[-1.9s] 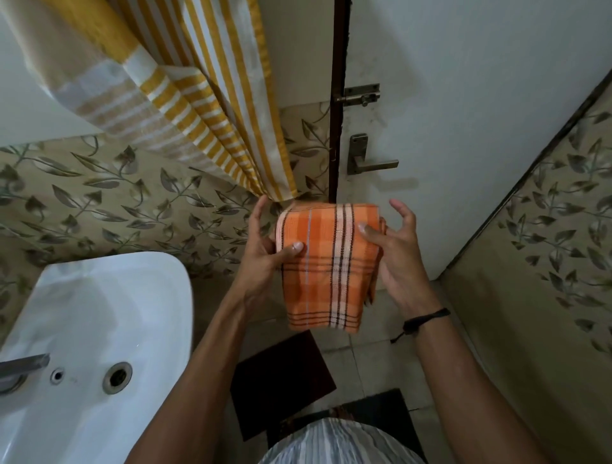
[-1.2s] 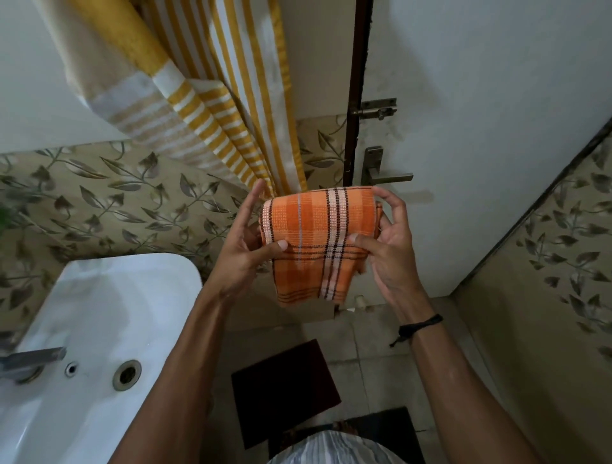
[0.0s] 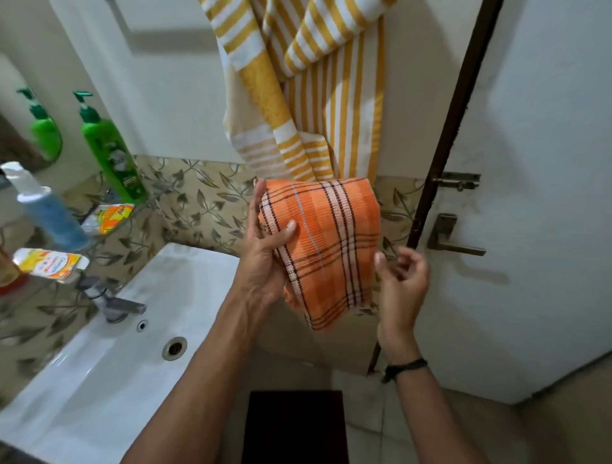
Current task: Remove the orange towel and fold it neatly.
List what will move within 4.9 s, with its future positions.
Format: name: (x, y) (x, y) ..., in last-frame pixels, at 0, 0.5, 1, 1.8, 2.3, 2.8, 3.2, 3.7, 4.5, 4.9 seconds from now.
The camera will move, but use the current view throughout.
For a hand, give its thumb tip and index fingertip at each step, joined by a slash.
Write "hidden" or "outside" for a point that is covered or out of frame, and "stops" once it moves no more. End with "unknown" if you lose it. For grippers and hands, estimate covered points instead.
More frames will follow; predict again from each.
orange plaid towel: (323, 246) (326, 235) (324, 233) (317, 255) (312, 252) (288, 234) (282, 250) (198, 158) outside (144, 3)
left hand: (301, 230)/(272, 186) (301, 217)/(265, 175) (296, 216)/(268, 174) (296, 237)/(284, 179) (272, 210)/(258, 188) (246, 211)/(233, 191) (208, 197)/(245, 209) (158, 143)/(132, 99) outside outside
right hand: (380, 254)/(399, 248) (352, 290)/(353, 273) (368, 275)/(351, 274) (349, 248)/(344, 238) (331, 228)/(342, 209) (326, 191)/(337, 165) (305, 195)/(310, 156) (220, 86)/(230, 76) outside outside

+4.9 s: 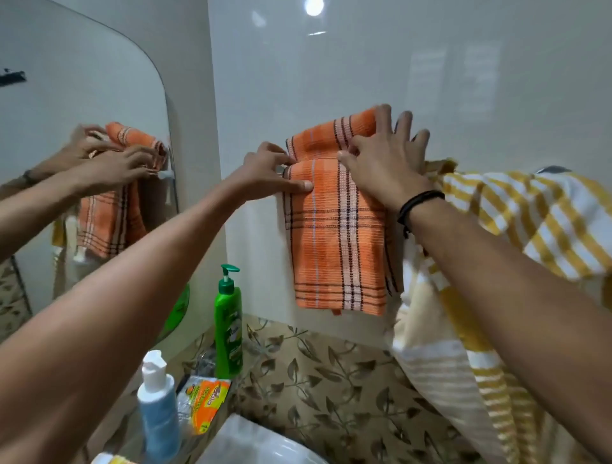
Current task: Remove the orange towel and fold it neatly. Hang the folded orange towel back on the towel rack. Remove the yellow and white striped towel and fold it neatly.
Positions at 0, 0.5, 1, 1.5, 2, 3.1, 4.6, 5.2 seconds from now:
orange plaid towel: (337, 215) (336, 233) (330, 236) stops
yellow and white striped towel: (483, 316) (483, 316) (483, 316) (485, 312) (504, 318) (522, 331) outside outside
left hand: (313, 188)/(297, 171) (312, 218)/(305, 165) (317, 214)/(324, 190) (366, 202)/(363, 173) (413, 165)/(396, 159) (500, 260)/(500, 258) outside outside
right hand: (345, 152)/(357, 153) (311, 160)/(347, 187) (333, 221)/(338, 206) (398, 218)/(426, 168) (432, 205)/(434, 171) outside/(603, 357) outside outside

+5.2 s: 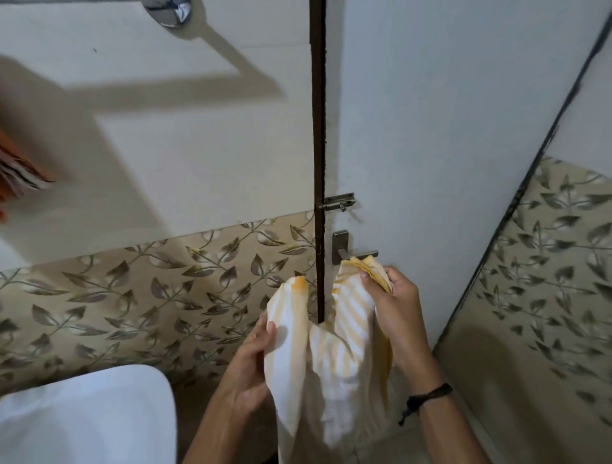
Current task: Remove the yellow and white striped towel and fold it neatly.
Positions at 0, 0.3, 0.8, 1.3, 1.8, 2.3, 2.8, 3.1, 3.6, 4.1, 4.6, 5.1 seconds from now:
yellow and white striped towel: (330, 364) (345, 363) (346, 352) (364, 356) (374, 352) (360, 359) (340, 377) (327, 389) (336, 388) (339, 371) (334, 370) (357, 370)
left hand: (282, 336)/(289, 311) (318, 337)/(292, 299) (266, 331)/(270, 308) (268, 361)/(276, 344) (265, 348)/(263, 349) (258, 335)/(262, 324) (253, 315)/(257, 306) (277, 333)/(277, 333) (299, 320)/(299, 320) (334, 336)/(345, 338) (319, 315)/(328, 321) (328, 319)/(322, 302)
right hand: (363, 274)/(361, 279) (380, 275)/(386, 302) (404, 285)/(397, 285) (404, 288)/(401, 287) (435, 288)/(430, 286) (424, 294)/(425, 290) (415, 318)/(411, 308) (381, 340)/(384, 337) (359, 307)/(361, 315) (337, 328)/(335, 324) (345, 333)/(338, 322) (376, 314)/(377, 288)

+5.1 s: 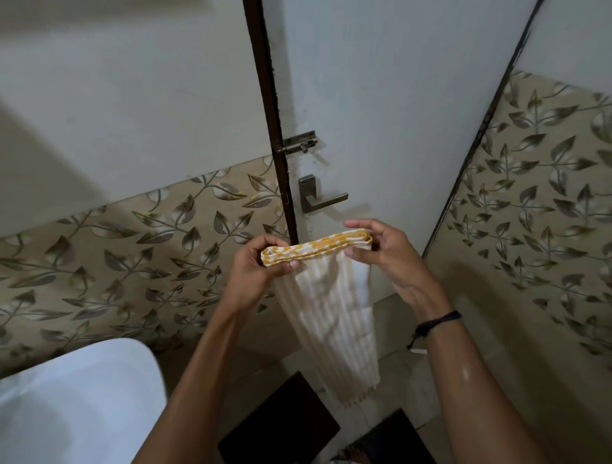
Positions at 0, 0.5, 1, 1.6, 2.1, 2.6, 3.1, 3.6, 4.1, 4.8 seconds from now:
yellow and white striped towel: (330, 311) (309, 289) (313, 298) (308, 333) (306, 321) (296, 346) (301, 339) (296, 320) (287, 325) (288, 325)
left hand: (297, 267)/(288, 251) (270, 251)/(274, 242) (270, 261)/(276, 256) (285, 310)/(280, 284) (269, 314)/(246, 270) (265, 313)/(249, 273) (259, 321)/(234, 280) (254, 298)/(227, 257) (248, 296)/(230, 258) (251, 295)/(236, 257)
right hand: (345, 255)/(345, 229) (340, 252)/(343, 240) (328, 263)/(328, 266) (344, 269)/(342, 261) (331, 265)/(329, 259) (333, 279)/(326, 275) (312, 296)/(310, 287) (330, 278)/(317, 268) (332, 301)/(322, 282) (339, 328)/(326, 302)

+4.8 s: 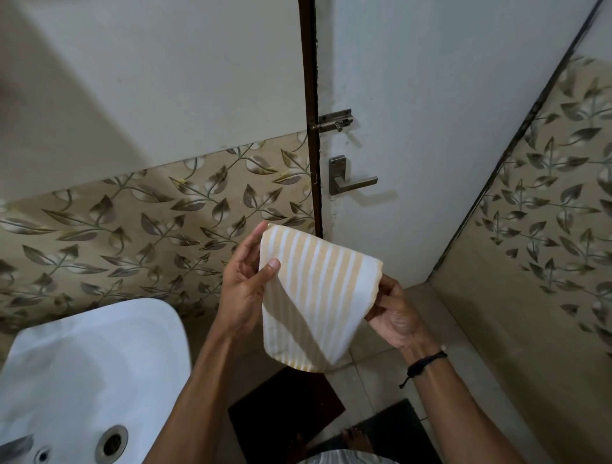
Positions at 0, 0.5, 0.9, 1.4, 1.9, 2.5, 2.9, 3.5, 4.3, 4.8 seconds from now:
yellow and white striped towel: (314, 297) (315, 299) (329, 297) (329, 282) (314, 286) (320, 293) (323, 290) (308, 288) (319, 286) (328, 273)
left hand: (279, 266)/(267, 228) (280, 273)/(266, 236) (276, 268)/(269, 238) (288, 255)/(277, 220) (281, 242)/(272, 217) (278, 252)/(261, 221) (285, 270)/(257, 224) (277, 252)/(264, 218) (269, 245)/(255, 220) (340, 235)/(328, 185)
right hand: (365, 303)/(352, 278) (342, 296)/(341, 270) (354, 263)/(341, 247) (364, 245)/(358, 228) (356, 248)/(371, 219) (354, 249)/(373, 216) (352, 250)/(363, 215) (353, 244)/(364, 222) (341, 229)/(346, 197) (338, 212)/(348, 187)

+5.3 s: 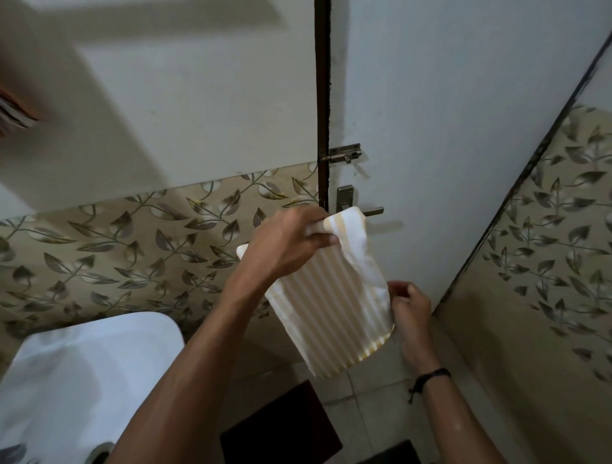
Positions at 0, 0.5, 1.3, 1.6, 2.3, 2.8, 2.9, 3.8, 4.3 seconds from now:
yellow and white striped towel: (327, 297) (305, 288) (300, 292) (295, 283) (297, 304) (291, 296) (298, 292) (293, 295) (265, 305)
left hand: (336, 237)/(329, 232) (310, 228)/(309, 220) (288, 235)/(283, 231) (282, 233)/(280, 225) (306, 249)/(306, 238) (300, 257)/(299, 242) (270, 241)/(258, 229) (246, 249)/(253, 242) (231, 253)/(237, 238)
right hand: (387, 294)/(383, 286) (361, 311)/(367, 306) (366, 313)/(360, 311) (368, 311)/(367, 309) (313, 263)/(330, 245) (301, 255)/(302, 242) (305, 251)/(304, 240) (324, 242)/(322, 232) (317, 242)/(302, 251)

